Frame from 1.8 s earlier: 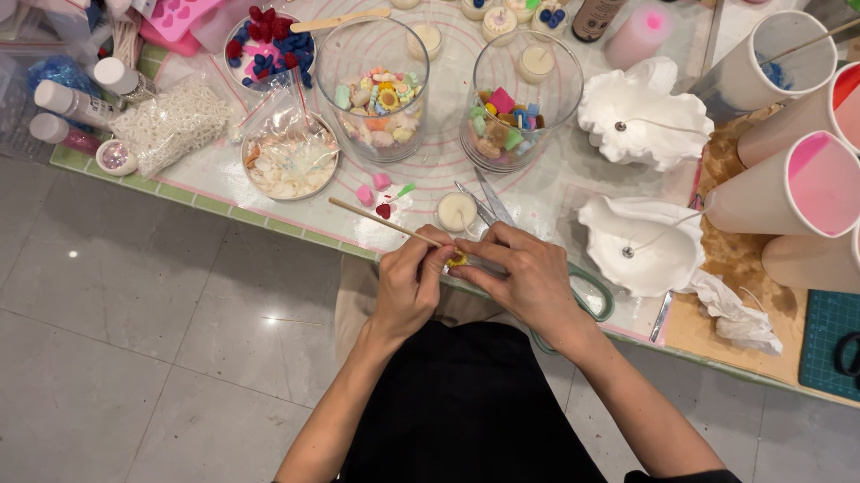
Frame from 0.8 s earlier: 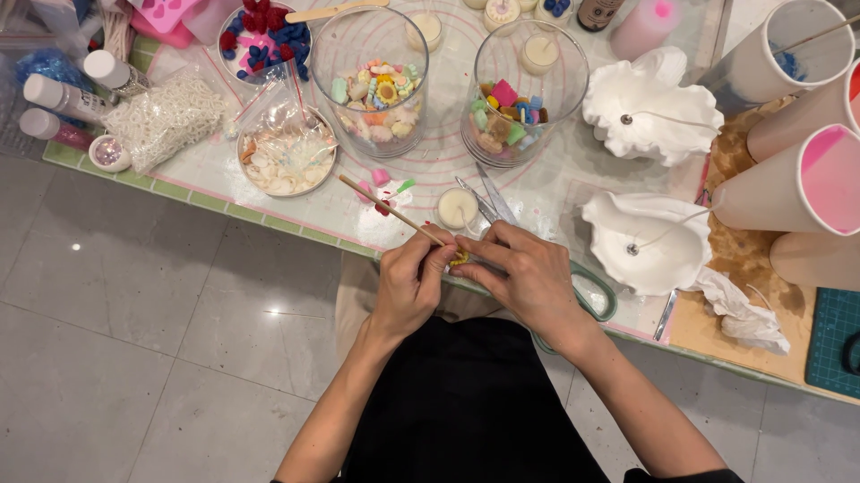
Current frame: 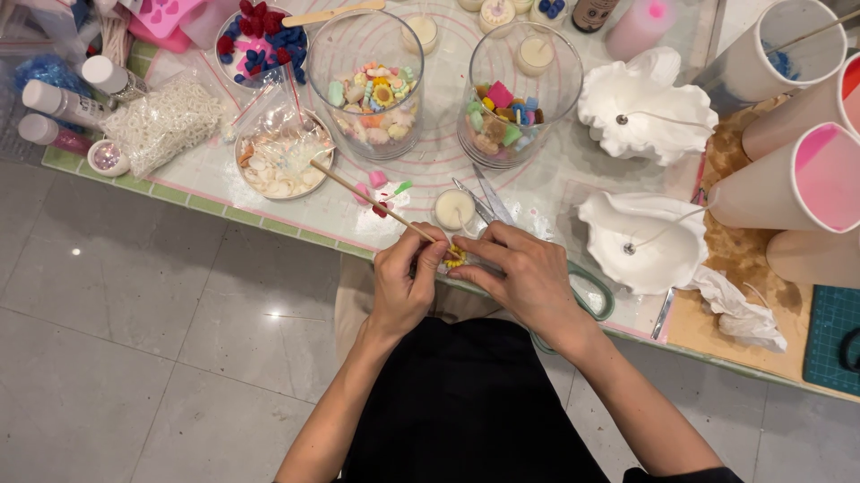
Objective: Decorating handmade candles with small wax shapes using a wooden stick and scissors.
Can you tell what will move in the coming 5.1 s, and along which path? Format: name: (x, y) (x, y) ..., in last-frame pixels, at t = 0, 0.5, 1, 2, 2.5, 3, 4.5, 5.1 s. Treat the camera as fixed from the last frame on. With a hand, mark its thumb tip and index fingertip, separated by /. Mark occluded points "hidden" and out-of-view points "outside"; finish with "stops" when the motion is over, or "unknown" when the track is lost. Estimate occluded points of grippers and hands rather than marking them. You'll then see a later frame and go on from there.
long thin wooden skewer: (380, 207) (306, 226) (670, 435) (730, 411) (413, 253) (336, 255) (430, 254) (434, 258)
crumpled white tissue: (736, 310) (736, 310) (736, 310) (716, 292) (735, 308) (726, 325) stops
left hand: (442, 240)/(443, 242) (392, 235)/(402, 236) (712, 368)/(738, 351) (742, 349)/(757, 334) (535, 279)/(538, 273) (402, 256)/(407, 260) (451, 258)/(446, 262) (454, 258)/(452, 260)
right hand: (456, 275)/(457, 241) (460, 280)/(467, 239) (813, 328)/(832, 297) (751, 309)/(766, 280) (803, 297)/(826, 282) (500, 327)/(511, 296) (454, 286)/(454, 255) (454, 288)/(455, 259)

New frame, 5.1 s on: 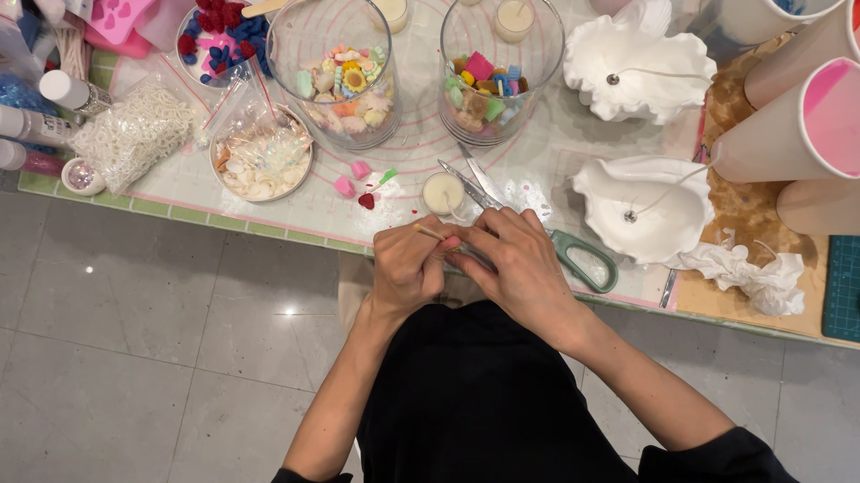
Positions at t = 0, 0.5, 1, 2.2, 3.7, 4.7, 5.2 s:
long thin wooden skewer: (433, 235) (430, 226) (376, 334) (492, 319) (479, 300) (473, 303) (466, 294)
yellow wax sunflower: (454, 248) (454, 248) (467, 247) (480, 229) (465, 228) (473, 221) (470, 223)
left hand: (453, 232)/(451, 235) (454, 230)/(453, 234) (454, 261)/(454, 261) (484, 260)/(490, 245) (480, 254)/(467, 251) (466, 253)/(481, 238) (460, 247)/(474, 236)
right hand: (457, 263)/(455, 234) (458, 261)/(456, 235) (483, 259)/(467, 244) (499, 242)/(480, 229) (483, 241)/(464, 232) stops

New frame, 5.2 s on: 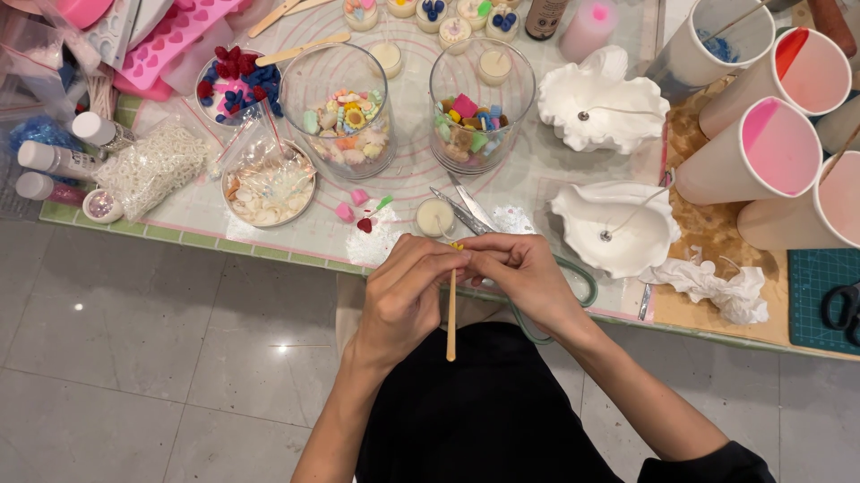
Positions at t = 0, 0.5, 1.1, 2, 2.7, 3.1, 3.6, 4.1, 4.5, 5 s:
long thin wooden skewer: (453, 307) (474, 312) (483, 299) (401, 231) (419, 206) (421, 206) (404, 217) (383, 219) (349, 221) (373, 200)
yellow wax sunflower: (458, 247) (460, 246) (456, 255) (477, 246) (457, 249) (432, 253) (430, 254) (440, 249) (510, 231) (489, 231)
left hand: (447, 265)/(459, 254) (457, 266)/(458, 254) (463, 267)/(449, 261) (420, 253)/(429, 249) (436, 253)/(419, 243) (433, 259)/(410, 241) (423, 260)/(400, 240) (407, 254)/(390, 238) (321, 262)/(322, 243) (363, 227)/(358, 204)
right hand: (471, 258)/(454, 251) (472, 254)/(457, 247) (462, 267)/(449, 245) (494, 254)/(478, 240) (473, 258)/(461, 238) (451, 264)/(438, 243) (445, 265)/(434, 240) (454, 261)/(443, 239) (523, 234)/(508, 221) (496, 250)/(487, 215)

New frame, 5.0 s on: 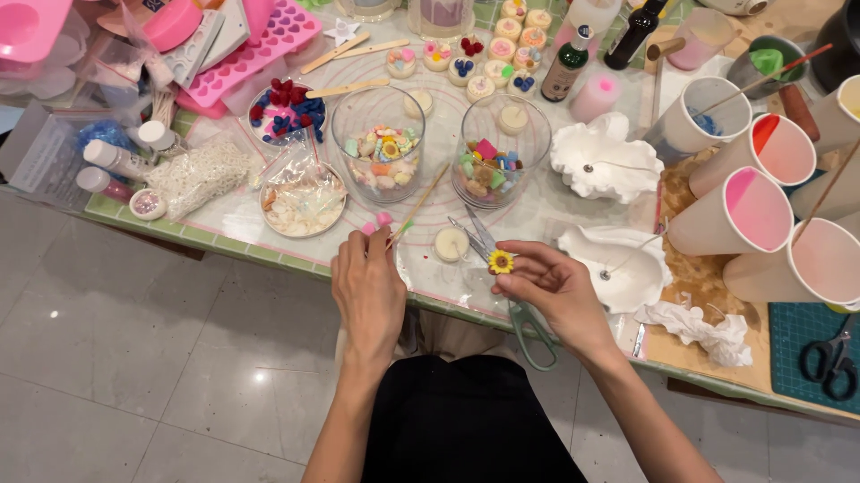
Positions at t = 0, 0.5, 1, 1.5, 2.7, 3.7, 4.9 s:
long thin wooden skewer: (402, 224) (403, 220) (403, 220) (404, 216) (397, 271) (414, 306) (410, 278)
yellow wax sunflower: (500, 262) (500, 265) (519, 260) (513, 254) (499, 260) (497, 261) (504, 255)
left hand: (387, 249)/(385, 227) (457, 268)/(463, 247) (504, 272)/(509, 249) (391, 244)/(383, 233) (394, 306)/(400, 283) (403, 322)/(413, 303) (411, 254)/(394, 226)
right hand: (506, 279)/(499, 248) (498, 285)/(502, 250) (543, 257)/(513, 268) (531, 261)/(504, 261) (511, 266)/(493, 263) (508, 267)/(492, 259) (516, 261)/(502, 252)

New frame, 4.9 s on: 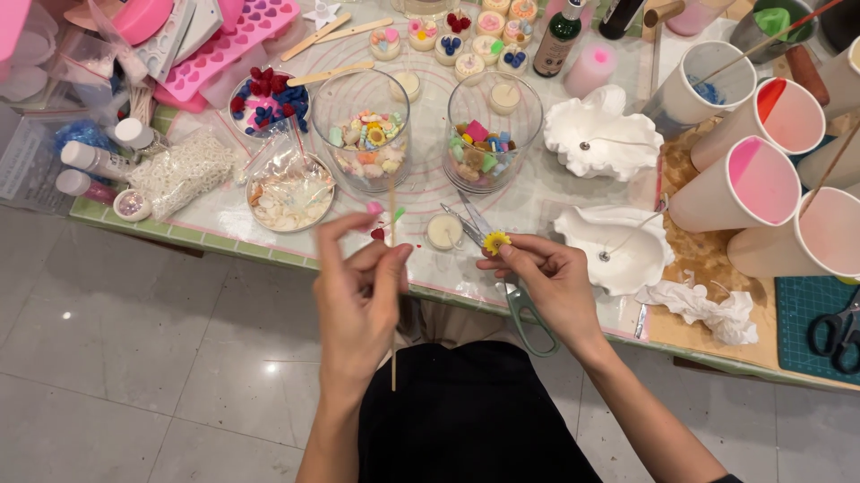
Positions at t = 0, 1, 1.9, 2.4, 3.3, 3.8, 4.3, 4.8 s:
long thin wooden skewer: (394, 275) (409, 300) (466, 327) (468, 332) (397, 222) (407, 190) stops
yellow wax sunflower: (496, 243) (492, 245) (493, 242) (491, 244) (510, 241) (509, 233) (524, 243) (525, 230)
left hand: (395, 249)/(375, 220) (471, 264)/(480, 258) (491, 279)/(499, 252) (500, 275)/(486, 263) (379, 263)/(375, 248) (465, 244)/(469, 229) (515, 237)/(515, 222) (447, 256)/(462, 238)
right hand: (508, 248)/(493, 240) (503, 253)/(494, 238) (506, 255)/(494, 239) (502, 251)/(492, 237) (530, 246)/(509, 242) (536, 236)/(516, 238) (546, 243)/(513, 240) (549, 232)/(508, 223)

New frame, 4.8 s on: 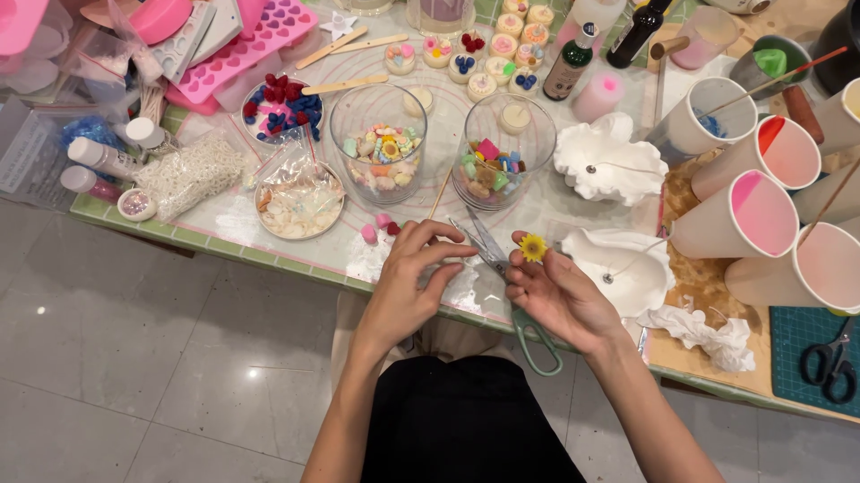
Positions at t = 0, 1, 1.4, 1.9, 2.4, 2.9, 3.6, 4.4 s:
yellow wax sunflower: (532, 247) (495, 243) (494, 244) (484, 242) (485, 236) (478, 237) (476, 235) (469, 240)
left hand: (458, 269)/(473, 252) (480, 253)/(478, 245) (481, 254)/(477, 246) (472, 249)/(470, 240) (473, 245)/(471, 238) (473, 245)/(469, 239) (467, 247)/(464, 239) (462, 249)/(460, 237)
right hand: (556, 250)/(515, 239) (504, 257)/(490, 232) (499, 260)/(492, 233) (488, 261)/(485, 231) (491, 254)/(492, 228) (486, 255)/(485, 231) stops

